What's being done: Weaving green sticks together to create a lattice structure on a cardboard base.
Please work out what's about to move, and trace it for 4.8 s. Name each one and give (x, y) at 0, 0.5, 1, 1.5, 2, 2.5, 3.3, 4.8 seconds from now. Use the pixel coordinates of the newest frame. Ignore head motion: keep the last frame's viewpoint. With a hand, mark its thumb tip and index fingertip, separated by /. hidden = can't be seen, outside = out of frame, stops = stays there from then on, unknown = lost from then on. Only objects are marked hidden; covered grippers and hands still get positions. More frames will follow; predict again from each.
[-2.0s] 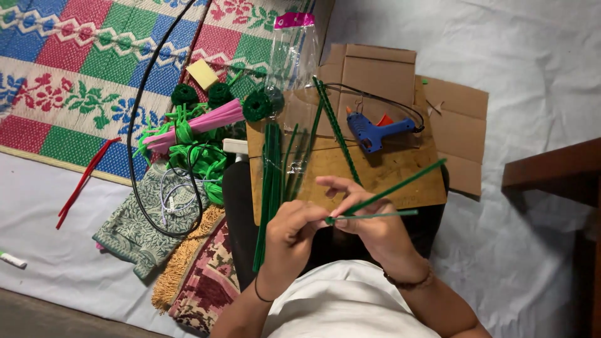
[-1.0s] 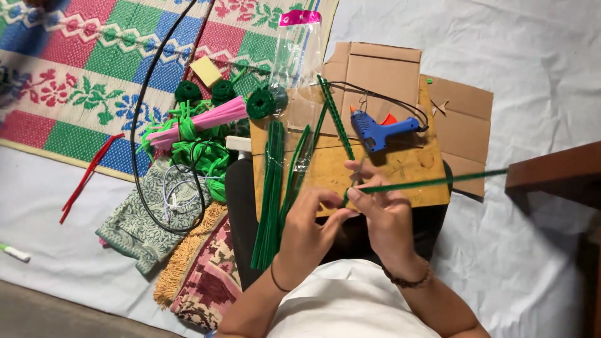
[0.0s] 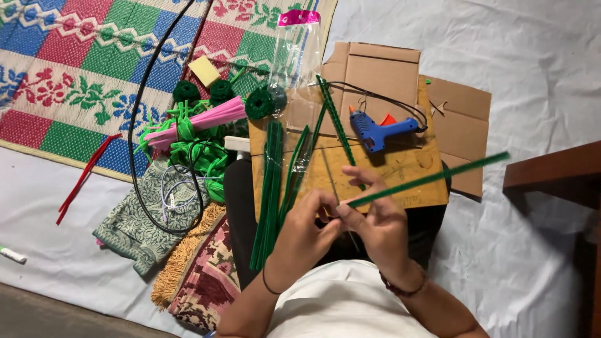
dark green pipe cleaner: (423, 180) (414, 197) (410, 196) (406, 200) (388, 186) (391, 194) (374, 188) (384, 183)
thin green wire stem: (340, 207) (336, 214) (334, 213) (336, 212) (330, 210) (332, 198) (330, 222) (330, 209)
left hand: (352, 220)/(339, 209) (330, 220)/(338, 211) (329, 223)/(341, 208) (343, 219)/(337, 216) (335, 217)/(340, 207) (326, 207)/(327, 199) (327, 206)/(338, 214) (341, 212)/(334, 209)
right hand: (337, 206)/(341, 203) (338, 220)/(339, 216) (339, 217)/(344, 211) (345, 211)/(348, 207) (347, 207)/(343, 202) (346, 201)/(347, 195) (334, 205)/(338, 206) (336, 202)/(340, 201)

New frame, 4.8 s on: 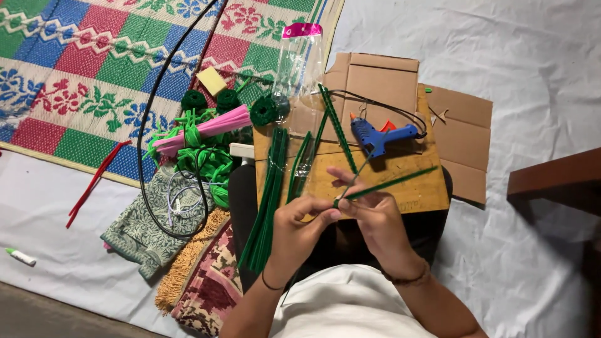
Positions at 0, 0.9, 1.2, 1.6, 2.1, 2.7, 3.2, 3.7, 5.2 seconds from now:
dark green pipe cleaner: (384, 185) (388, 193) (370, 185) (367, 191) (378, 190) (386, 191) (375, 196) (382, 202) (370, 194)
thin green wire stem: (331, 210) (328, 225) (330, 229) (334, 231) (329, 210) (329, 208) (331, 226) (328, 219) (326, 214)
left hand: (342, 214)/(335, 211) (338, 225)/(331, 215) (341, 233)/(335, 226) (339, 237)/(343, 228) (331, 216)/(331, 209) (336, 218)/(333, 201) (331, 225)/(338, 223) (329, 216)/(329, 208) (322, 211)/(324, 204)
right hand: (337, 203)/(340, 203) (337, 214)/(340, 211) (339, 221)/(339, 219) (343, 226)/(344, 222) (342, 208)/(341, 205) (338, 207)/(342, 205) (341, 228)/(339, 224) (328, 215)/(333, 213) (337, 212)/(332, 211)

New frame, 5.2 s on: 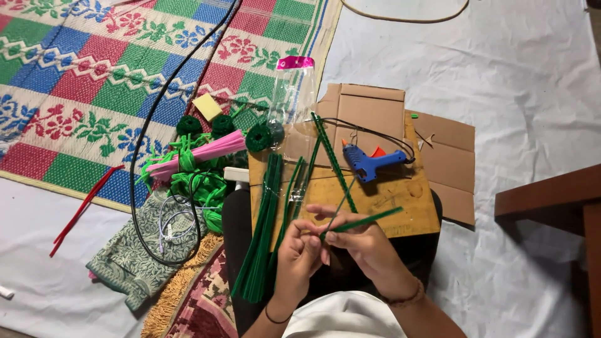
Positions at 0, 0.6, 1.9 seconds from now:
thin green wire stem: (319, 241) (324, 256) (316, 242)
left hand: (316, 239)/(317, 232) (321, 250)/(325, 250) (313, 243)/(317, 237)
right hand: (330, 239)/(325, 239) (329, 250)/(331, 249) (328, 236)/(328, 234)

